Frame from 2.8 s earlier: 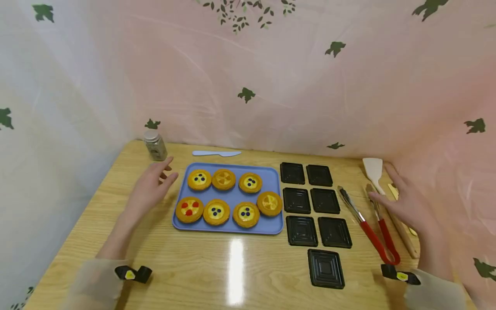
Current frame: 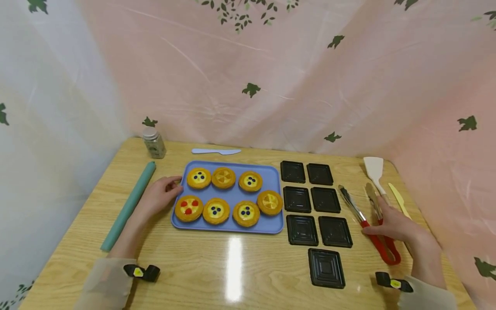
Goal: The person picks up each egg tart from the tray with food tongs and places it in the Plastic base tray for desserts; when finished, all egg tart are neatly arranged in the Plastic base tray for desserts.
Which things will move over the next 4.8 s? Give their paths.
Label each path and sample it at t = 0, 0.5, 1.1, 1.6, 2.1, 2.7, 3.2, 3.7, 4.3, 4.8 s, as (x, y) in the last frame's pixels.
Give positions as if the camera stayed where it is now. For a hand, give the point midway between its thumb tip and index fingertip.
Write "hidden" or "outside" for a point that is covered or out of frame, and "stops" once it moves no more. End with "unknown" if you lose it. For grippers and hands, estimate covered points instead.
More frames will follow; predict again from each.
red-handled metal tongs: (372, 221) (372, 220) (372, 216) (371, 208) (363, 199) (343, 191) (323, 193) (308, 197) (303, 204) (302, 205)
right hand: (371, 211) (371, 211) (370, 206) (367, 200) (359, 196) (349, 196) (330, 197) (314, 201) (309, 206) (307, 207)

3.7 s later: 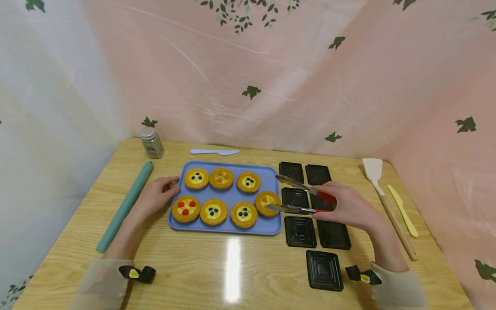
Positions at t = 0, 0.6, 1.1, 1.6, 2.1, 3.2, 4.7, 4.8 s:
red-handled metal tongs: (306, 199) (302, 206) (300, 207) (300, 206) (299, 205) (300, 205) (317, 180) (317, 175)
egg tart with yellow fruit pieces: (267, 203) (267, 203) (267, 203) (267, 203) (267, 203) (268, 203) (288, 177) (290, 174)
right hand: (313, 203) (308, 208) (305, 209) (305, 208) (305, 207) (305, 206) (325, 182) (326, 179)

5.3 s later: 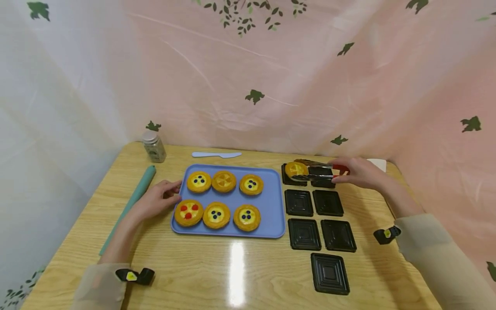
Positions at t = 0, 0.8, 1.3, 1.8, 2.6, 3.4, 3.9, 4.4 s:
red-handled metal tongs: (322, 171) (321, 168) (321, 168) (321, 169) (331, 174) (308, 177) (296, 181) (288, 185)
right hand: (330, 173) (330, 170) (330, 169) (331, 171) (338, 180) (318, 186) (307, 191) (295, 191)

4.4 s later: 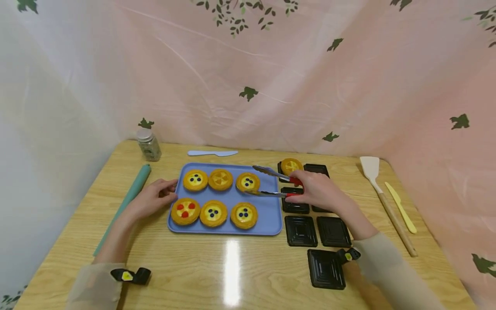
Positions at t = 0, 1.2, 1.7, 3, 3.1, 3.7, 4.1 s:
red-handled metal tongs: (282, 185) (277, 187) (277, 187) (277, 184) (279, 182) (318, 173) (333, 172)
egg tart with three blueberries: (248, 183) (248, 183) (249, 184) (250, 180) (252, 178) (293, 162) (308, 160)
right hand: (289, 190) (282, 191) (282, 191) (284, 189) (286, 187) (326, 179) (341, 181)

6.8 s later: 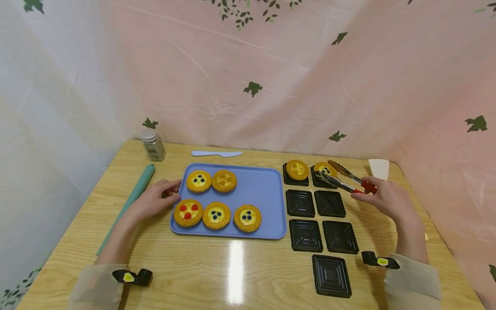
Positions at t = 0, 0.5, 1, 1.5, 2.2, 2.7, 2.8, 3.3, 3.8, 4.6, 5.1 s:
red-handled metal tongs: (350, 181) (349, 180) (351, 180) (349, 180) (360, 174) (349, 171) (337, 173) (291, 198) (283, 213) stops
right hand: (357, 190) (357, 189) (358, 188) (358, 189) (365, 183) (353, 180) (343, 181) (300, 203) (292, 214) stops

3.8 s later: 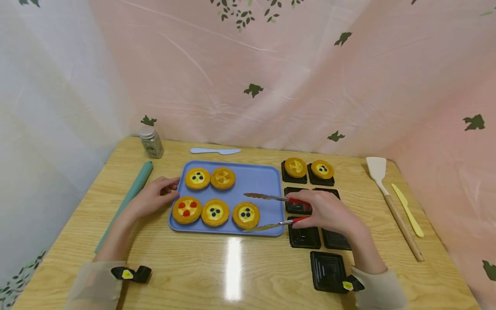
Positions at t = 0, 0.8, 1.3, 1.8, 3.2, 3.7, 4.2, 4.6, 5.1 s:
red-handled metal tongs: (281, 211) (279, 213) (279, 213) (280, 212) (293, 207) (328, 201) (337, 200) (334, 201) (332, 201)
egg tart with three blueberries: (246, 215) (246, 215) (246, 215) (247, 215) (259, 207) (294, 194) (302, 192) stops
right hand: (290, 212) (287, 214) (286, 213) (286, 213) (301, 209) (334, 203) (343, 203) stops

